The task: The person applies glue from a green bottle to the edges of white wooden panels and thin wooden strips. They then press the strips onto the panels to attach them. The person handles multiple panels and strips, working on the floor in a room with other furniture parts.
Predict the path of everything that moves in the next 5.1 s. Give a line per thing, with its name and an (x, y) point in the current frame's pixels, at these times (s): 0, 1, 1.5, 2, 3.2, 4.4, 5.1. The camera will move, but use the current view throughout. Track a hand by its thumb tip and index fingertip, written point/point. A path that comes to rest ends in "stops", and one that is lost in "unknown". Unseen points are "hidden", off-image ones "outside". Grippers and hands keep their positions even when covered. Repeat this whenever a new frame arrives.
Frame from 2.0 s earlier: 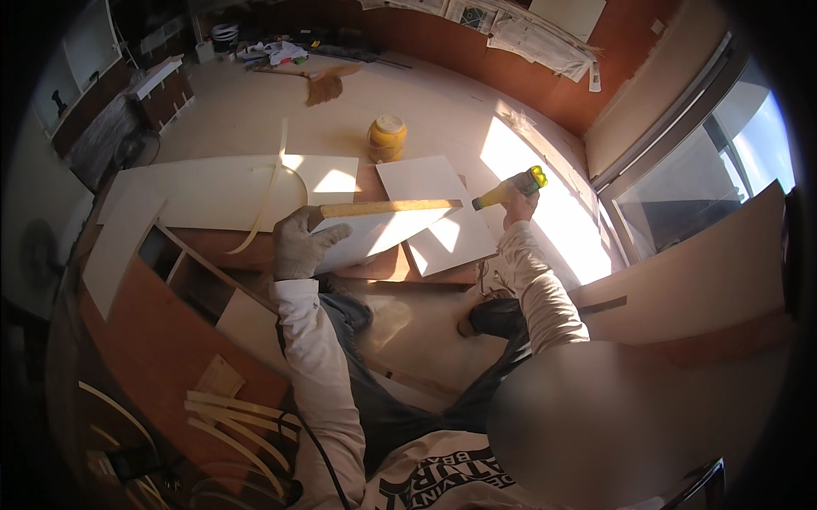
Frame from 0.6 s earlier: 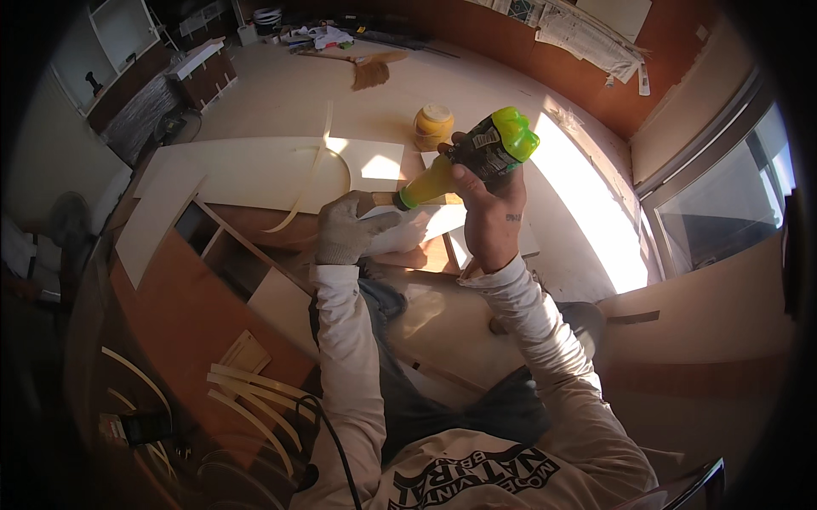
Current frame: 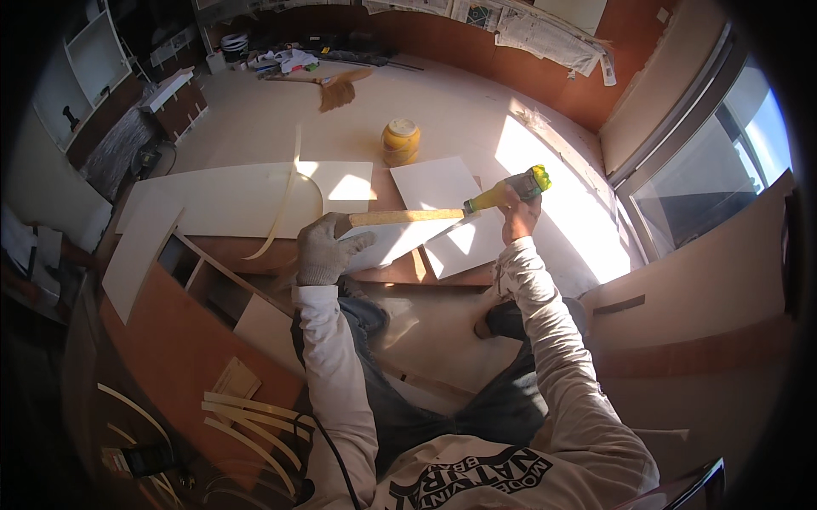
green glue bottle: (509, 190) (443, 320) (437, 345) (440, 341) hidden (441, 338) (441, 338)
white wooden panel with a round hole: (387, 240) (400, 227) (409, 228) (419, 225) (393, 220) (399, 233) (393, 232)
left hand: (372, 237)/(351, 222) (374, 223)/(352, 203) (375, 227)/(359, 205) (383, 228)/(369, 204) (371, 243)/(359, 220) (393, 232)/(381, 215) (389, 228)/(376, 214)
right hand: (508, 187)/(522, 181) (439, 313)/(435, 314) (437, 342)/(431, 342) (440, 338)/(432, 337) (398, 231)/(425, 202) (431, 211)/(411, 181) (411, 231)/(394, 196)

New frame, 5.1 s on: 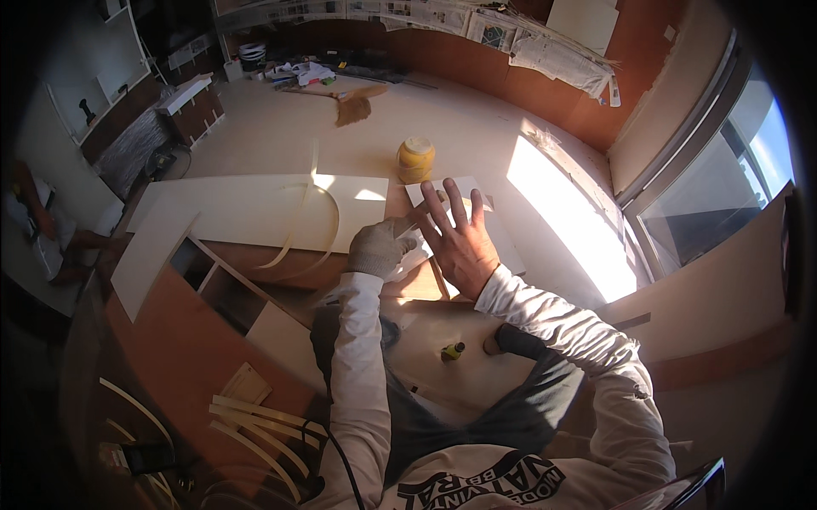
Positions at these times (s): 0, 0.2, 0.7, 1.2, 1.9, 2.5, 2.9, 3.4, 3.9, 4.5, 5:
white wooden panel with a round hole: (415, 245) (421, 235) (402, 242) (391, 233) (406, 227) (380, 243) (392, 250) (405, 251) (384, 245) (371, 255) (369, 253)
left hand: (412, 240)/(399, 226) (414, 237)/(399, 224) (367, 256)/(359, 233) (354, 250)/(341, 226) (380, 219)/(368, 193) (364, 241)/(350, 220) (375, 247)/(363, 230) (391, 245)/(387, 225) (316, 254)/(302, 242) (304, 267)/(292, 249) (295, 272)/(282, 254)
right hand: (435, 243)/(421, 209) (446, 264)/(433, 237) (463, 305)/(465, 294) (453, 300)/(454, 288) (469, 291)/(469, 282) (475, 294)/(474, 283) (475, 292)/(475, 282) (482, 291)/(483, 282) (478, 322)/(482, 319) (475, 344)/(472, 355) (459, 348)/(446, 356)

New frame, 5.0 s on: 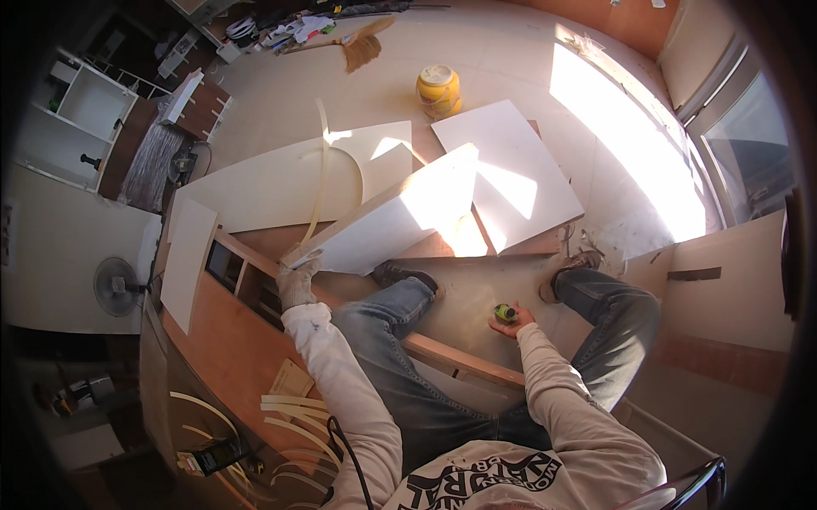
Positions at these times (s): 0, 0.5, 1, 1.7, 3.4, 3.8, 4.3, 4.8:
green glue bottle: (506, 314) (512, 299) (547, 171) (320, 206) (328, 184) (336, 147) (366, 140) (378, 151)
left hand: (316, 260)/(300, 242) (319, 263)/(303, 245) (333, 247)/(315, 230) stops
right hand: (516, 301)/(503, 308) (521, 292)/(510, 289) (560, 154)/(556, 131) (345, 196)/(346, 151) (348, 172)/(354, 142) (350, 136)/(356, 114) (379, 124)/(386, 106) (395, 137)/(401, 119)

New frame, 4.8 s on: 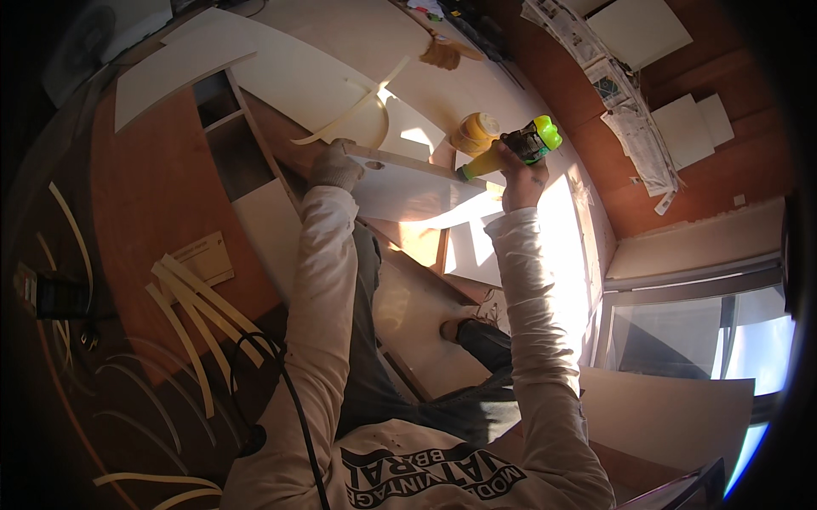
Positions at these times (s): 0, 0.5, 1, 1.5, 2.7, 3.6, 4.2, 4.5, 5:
green glue bottle: (513, 148) (493, 142) (489, 141) (514, 150) (519, 161) (496, 140) (569, 180) (562, 178) (556, 181)
right hand: (505, 147)/(511, 141) (476, 143)/(494, 134) (470, 142)/(494, 134) (497, 149)/(517, 146) (501, 162)/(523, 154) (489, 144)/(508, 139) (558, 175)/(569, 172) (552, 174)/(565, 173) (544, 180)/(558, 178)

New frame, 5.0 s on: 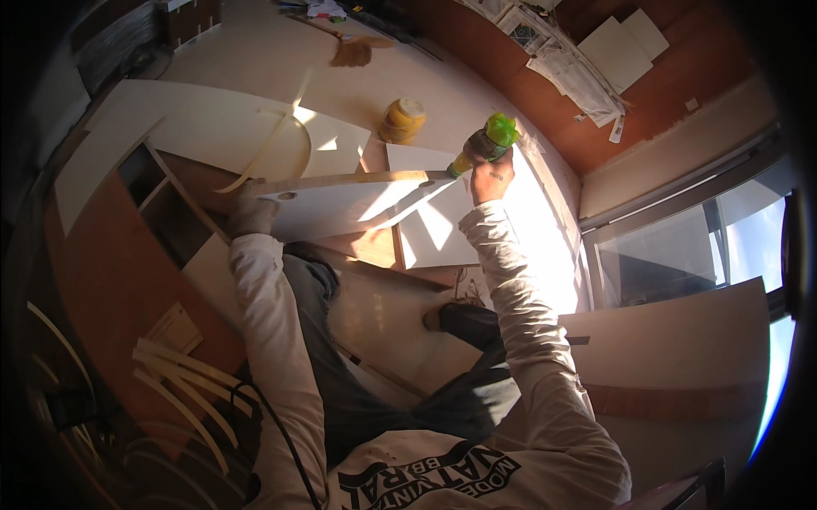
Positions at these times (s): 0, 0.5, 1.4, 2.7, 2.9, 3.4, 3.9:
green glue bottle: (483, 145) (467, 142) (429, 144) (476, 146) (425, 135) (421, 132) (410, 138)
right hand: (469, 148)/(484, 141) (448, 147)/(467, 138) (412, 150)/(436, 136) (462, 146)/(478, 142) (408, 142)/(426, 128) (401, 138)/(419, 126) (388, 149)/(411, 129)

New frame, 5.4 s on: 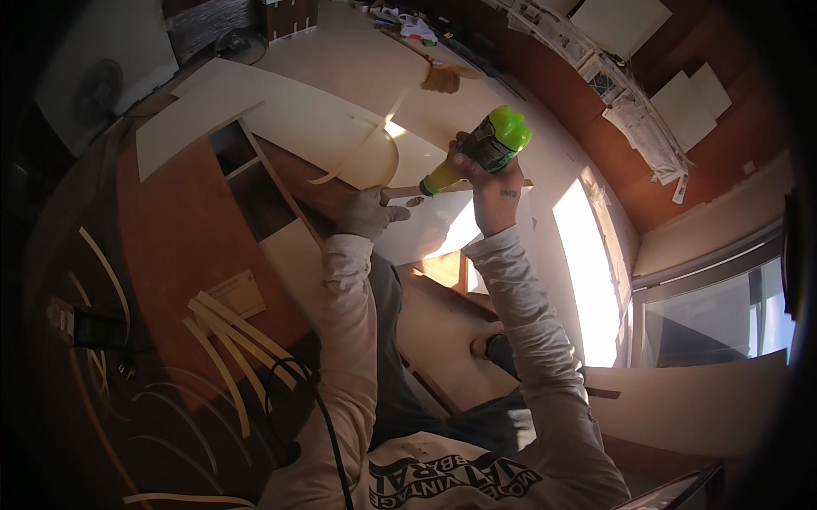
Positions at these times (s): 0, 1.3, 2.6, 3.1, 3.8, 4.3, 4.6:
green glue bottle: (477, 150) (485, 149) (488, 154) (518, 163) (501, 158) (493, 155) (529, 169)
white wooden panel with a round hole: (434, 223) (451, 224) (457, 225) (462, 225) (457, 224) (457, 226) (463, 224)
left hand: (406, 217)/(386, 207) (439, 219)/(418, 211) (439, 221)/(427, 205) (438, 221)/(426, 201) (436, 223)/(422, 207) (440, 223)/(429, 200) (437, 223)/(428, 203)
right hand: (457, 156)/(472, 138) (469, 153)/(480, 140) (468, 160)/(481, 145) (501, 163)/(514, 152) (484, 161)/(500, 144) (477, 161)/(490, 147) (511, 170)/(523, 159)

